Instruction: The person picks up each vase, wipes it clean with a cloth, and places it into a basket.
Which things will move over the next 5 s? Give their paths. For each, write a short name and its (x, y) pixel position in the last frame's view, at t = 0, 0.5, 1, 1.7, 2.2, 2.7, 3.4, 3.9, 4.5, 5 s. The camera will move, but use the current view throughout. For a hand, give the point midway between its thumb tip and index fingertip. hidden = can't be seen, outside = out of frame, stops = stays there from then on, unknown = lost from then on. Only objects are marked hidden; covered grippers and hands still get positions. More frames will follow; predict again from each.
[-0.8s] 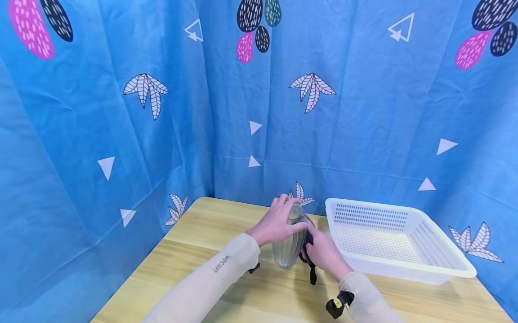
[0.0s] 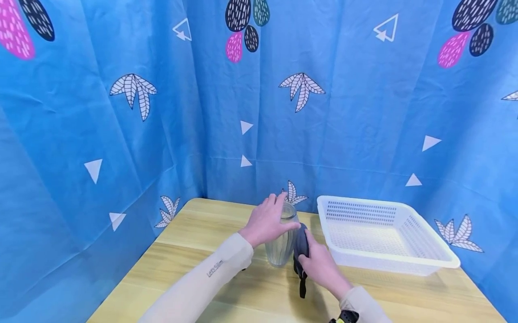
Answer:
dark gray cloth: (300, 249) (303, 225) (298, 259) (302, 250) (303, 224) (299, 260) (303, 250) (305, 230) (300, 263) (305, 246)
right hand: (300, 241) (303, 222) (297, 241) (299, 237) (299, 215) (295, 240) (299, 236) (301, 218) (294, 247) (302, 233)

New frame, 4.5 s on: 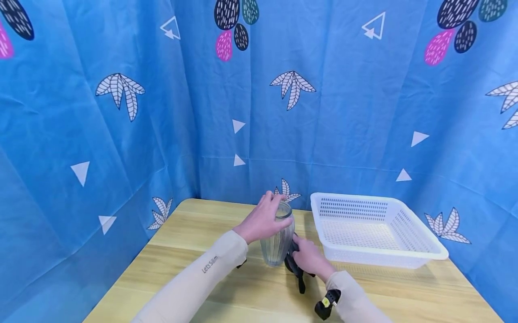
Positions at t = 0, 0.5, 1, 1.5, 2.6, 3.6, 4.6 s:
dark gray cloth: (294, 260) (298, 243) (296, 234) (293, 262) (292, 253) (298, 229) (292, 260)
right hand: (287, 244) (295, 230) (293, 222) (290, 243) (291, 233) (296, 219) (291, 242)

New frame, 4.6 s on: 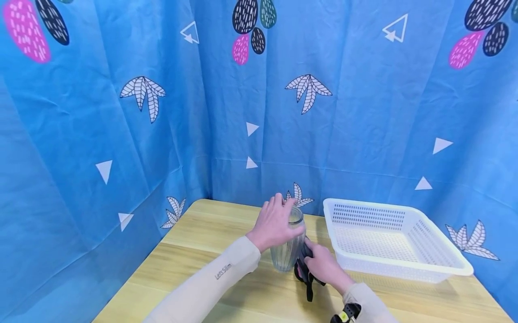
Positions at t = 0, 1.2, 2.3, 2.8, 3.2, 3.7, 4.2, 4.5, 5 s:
dark gray cloth: (303, 266) (307, 239) (309, 247) (309, 228) (306, 256) (305, 267) (308, 264) (313, 241) (308, 237)
right hand: (303, 248) (302, 230) (308, 240) (307, 226) (303, 240) (305, 253) (307, 248) (312, 232) (306, 228)

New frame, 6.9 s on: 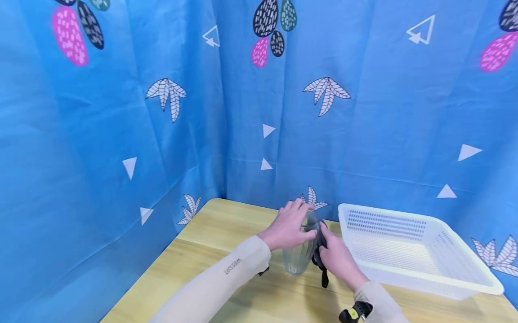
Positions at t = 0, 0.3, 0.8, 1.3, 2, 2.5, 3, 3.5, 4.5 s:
dark gray cloth: (320, 246) (316, 269) (318, 269) (326, 242) (322, 244) (315, 269) (320, 265) (327, 232) (320, 270)
right hand: (318, 234) (315, 255) (317, 254) (324, 233) (316, 233) (312, 254) (318, 250) (323, 230) (319, 259)

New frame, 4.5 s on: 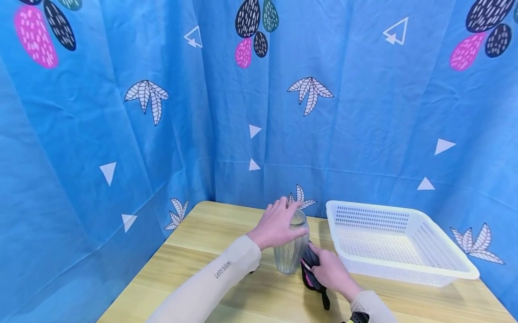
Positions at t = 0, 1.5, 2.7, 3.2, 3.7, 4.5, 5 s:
dark gray cloth: (310, 268) (306, 267) (312, 244) (308, 241) (304, 266) (312, 239) (304, 263)
right hand: (308, 257) (305, 254) (310, 238) (305, 230) (299, 253) (310, 232) (300, 245)

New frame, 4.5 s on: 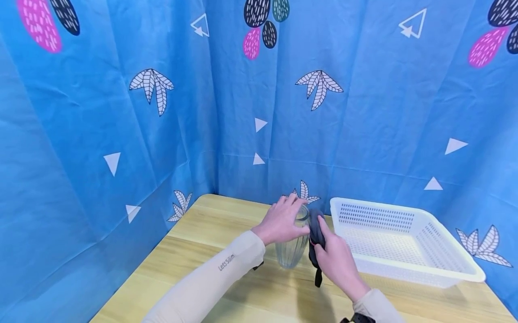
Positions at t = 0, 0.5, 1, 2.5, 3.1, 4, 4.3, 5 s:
dark gray cloth: (316, 237) (308, 260) (308, 265) (307, 264) (312, 256) (310, 255) (307, 264) (317, 243)
right hand: (315, 230) (304, 242) (306, 249) (304, 247) (309, 244) (307, 237) (301, 249) (316, 232)

